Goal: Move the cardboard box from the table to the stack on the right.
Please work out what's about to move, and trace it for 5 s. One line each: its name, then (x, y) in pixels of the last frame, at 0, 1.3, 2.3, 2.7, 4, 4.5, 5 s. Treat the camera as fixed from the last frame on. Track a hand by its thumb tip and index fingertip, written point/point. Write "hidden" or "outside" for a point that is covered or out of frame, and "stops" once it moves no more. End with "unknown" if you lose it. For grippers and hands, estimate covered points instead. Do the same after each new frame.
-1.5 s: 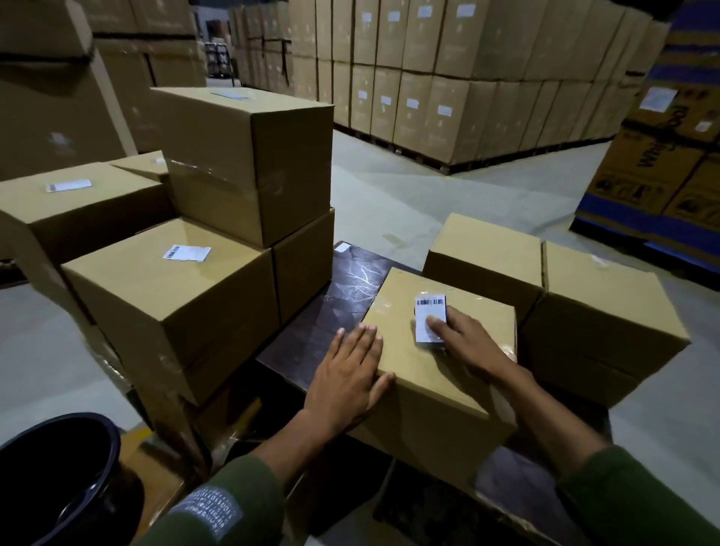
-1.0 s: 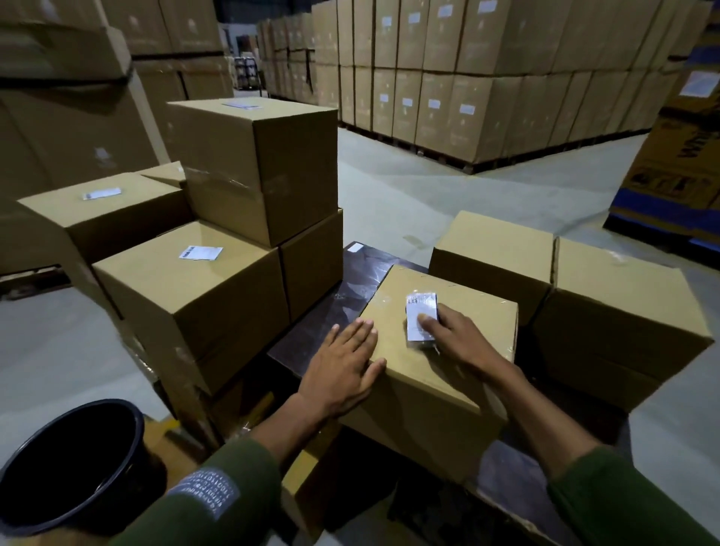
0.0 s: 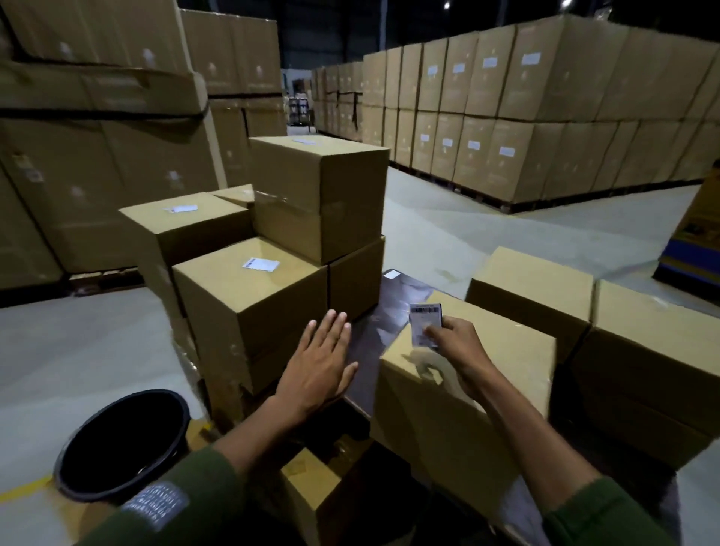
cardboard box with tape scraps: (464, 400) (464, 400) (464, 400) (464, 400) (640, 448) (661, 448) (670, 447)
left hand: (356, 359)/(344, 327) (1, 447)/outside (292, 442)/(303, 383) (394, 389)/(401, 338) (582, 446)/(585, 388) (603, 452)/(604, 393) (607, 450)/(606, 390)
right hand: (428, 329)/(419, 328) (87, 400)/(92, 397) (362, 416)/(361, 406) (449, 396)/(472, 372) (653, 494)/(712, 451) (675, 496)/outside (678, 496)/outside

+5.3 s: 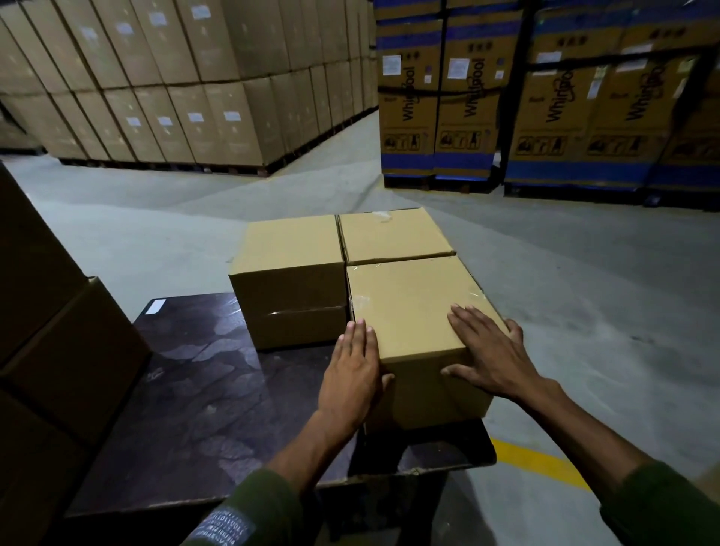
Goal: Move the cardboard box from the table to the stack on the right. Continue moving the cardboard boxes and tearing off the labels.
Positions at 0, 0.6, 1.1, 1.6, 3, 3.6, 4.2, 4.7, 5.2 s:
cardboard box with tape scraps: (422, 338) (316, 367) stops
plain cardboard box: (28, 265) (28, 265) (28, 265) (28, 265) outside outside (154, 220) (216, 345) (245, 401)
white barcode label: outside outside outside outside outside outside outside outside (110, 382)
left hand: (393, 370)/(369, 322) (384, 372)/(352, 320) (214, 389)/(177, 365) outside outside outside outside outside/(10, 365) (113, 471)/(118, 433)
right hand: (441, 365)/(452, 310) (431, 343)/(437, 311) (283, 341)/(288, 314) (45, 344)/(47, 303) outside outside (50, 244)/(59, 163) (147, 405)/(149, 335) (208, 474)/(218, 414)

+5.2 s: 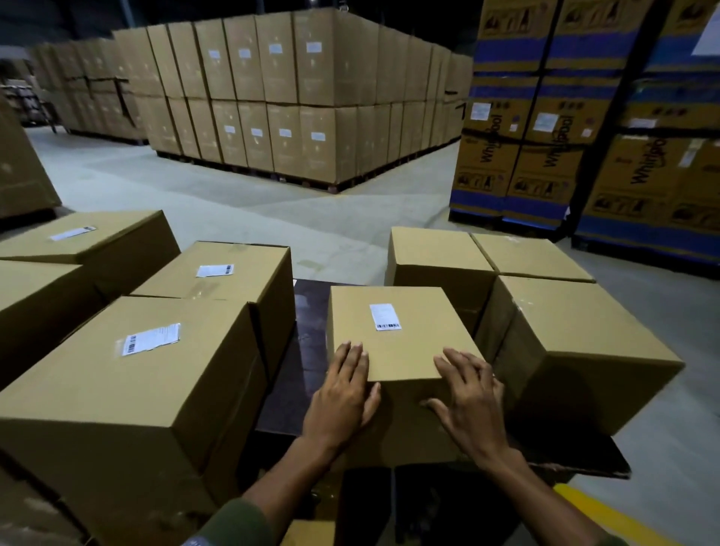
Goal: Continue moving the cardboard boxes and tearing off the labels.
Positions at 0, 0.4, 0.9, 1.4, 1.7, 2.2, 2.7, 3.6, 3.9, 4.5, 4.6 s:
plain cardboard box: (399, 371) (398, 365) (387, 359) (380, 358) (378, 358) (393, 358) (400, 358) (403, 351) stops
white barcode label: (385, 316) (385, 310) (372, 301) (374, 294) (379, 294) (396, 297) (402, 301) (401, 300) (402, 297) (411, 283) (397, 285)
left hand: (376, 385)/(362, 360) (371, 364)/(353, 346) (336, 348)/(336, 329) (325, 341)/(321, 329) (318, 340)/(317, 329) (378, 346)/(360, 324) (372, 346)/(356, 320) (372, 351)/(356, 325) (372, 351)/(355, 324) (371, 355)/(353, 338) (371, 355)/(352, 338)
right hand: (426, 409)/(439, 363) (432, 355)/(438, 351) (390, 313)/(386, 304) (409, 310)/(409, 299) (413, 307)/(415, 300) (431, 321)/(438, 315) (436, 329)/(446, 323) (405, 319)/(395, 302) (403, 320)/(394, 296) (410, 289)/(406, 294) (394, 292)/(390, 296)

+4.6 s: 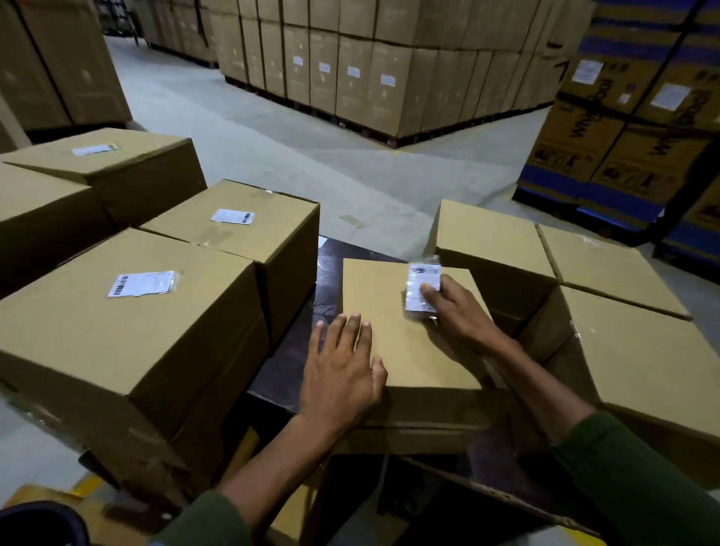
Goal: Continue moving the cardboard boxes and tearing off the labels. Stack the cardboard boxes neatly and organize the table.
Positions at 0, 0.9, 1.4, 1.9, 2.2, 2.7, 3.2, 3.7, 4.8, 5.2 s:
plain cardboard box: (416, 356) (416, 356) (416, 356) (416, 356) (416, 356) (416, 356) (416, 356) (416, 356) (408, 359) (394, 359)
white barcode label: (423, 287) (429, 288) (405, 296) (402, 292) (307, 280) outside hidden hidden hidden hidden
left hand: (376, 357)/(361, 329) (372, 356)/(358, 326) (369, 356)/(356, 327) (381, 355)/(365, 336) (247, 352)/(226, 314) outside outside outside (377, 395)/(376, 331) (369, 381)/(367, 312)
right hand: (421, 287)/(417, 289) (428, 284)/(427, 290) (406, 293)/(404, 300) (401, 293)/(402, 301) (310, 284)/(301, 286) outside outside outside (449, 404)/(464, 341) (427, 399)/(445, 343)

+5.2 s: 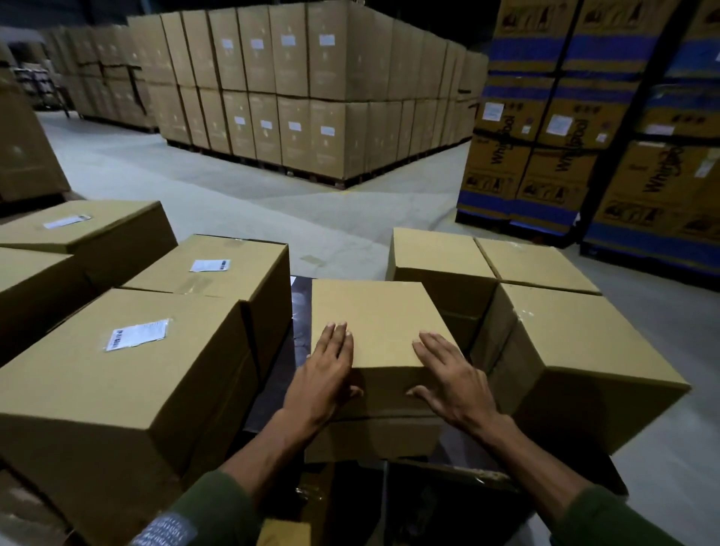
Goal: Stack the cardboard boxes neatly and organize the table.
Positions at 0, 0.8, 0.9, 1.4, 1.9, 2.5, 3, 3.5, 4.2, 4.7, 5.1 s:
plain cardboard box: (377, 366) (404, 215) (429, 201) (556, 197) (567, 215) (564, 228) (558, 221) stops
taped cardboard box: (124, 400) (124, 400) (124, 400) (124, 400) (124, 400) (124, 400) (124, 400) (124, 400) (155, 389) (131, 415) (224, 435)
white barcode label with ragged edge: (137, 334) (137, 334) (137, 334) (137, 334) (137, 334) (137, 334) (137, 334) (137, 334) (135, 342) (116, 373) (209, 376)
left hand: (359, 382)/(349, 324) (377, 225)/(368, 159) (409, 207)/(403, 141) (553, 189)/(556, 144) (573, 199)/(569, 162) (574, 203)/(568, 169) (567, 178)/(543, 150) (354, 232)/(330, 206) (178, 419)/(120, 390) (166, 470)/(78, 461) (247, 516)/(185, 486)
right hand: (410, 390)/(417, 340) (447, 238)/(462, 176) (476, 222)/(495, 160) (609, 203)/(628, 155) (617, 207)/(630, 168) (611, 210)/(624, 171) (595, 170)/(596, 154) (385, 217)/(377, 212) (230, 367)/(189, 323) (224, 407)/(183, 356) (315, 434)/(290, 376)

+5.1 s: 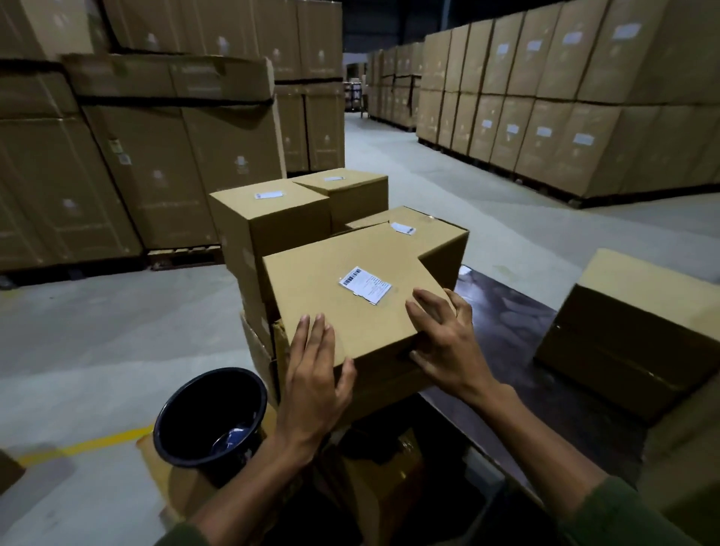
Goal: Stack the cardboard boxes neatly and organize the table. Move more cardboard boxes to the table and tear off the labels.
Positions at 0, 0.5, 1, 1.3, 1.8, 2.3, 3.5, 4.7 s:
taped cardboard box: (358, 321) (510, 373) (538, 374) (527, 358) (533, 359) stops
white barcode label with ragged edge: (364, 285) (542, 330) (570, 323) (548, 310) (540, 314) (538, 308) (573, 316) (559, 313)
left hand: (349, 356)/(328, 325) (487, 374)/(469, 344) (513, 340)/(501, 320) (503, 331)/(494, 318) (499, 336)/(497, 317) (499, 331)/(500, 310) (489, 335)/(484, 320) (490, 332)/(484, 316)
right hand: (413, 356)/(411, 304) (541, 420)/(573, 365) (557, 395)/(598, 365) (575, 341)/(594, 347) (539, 323)/(564, 337) (538, 321)/(558, 326) (578, 312)/(570, 327) (551, 307)/(551, 326)

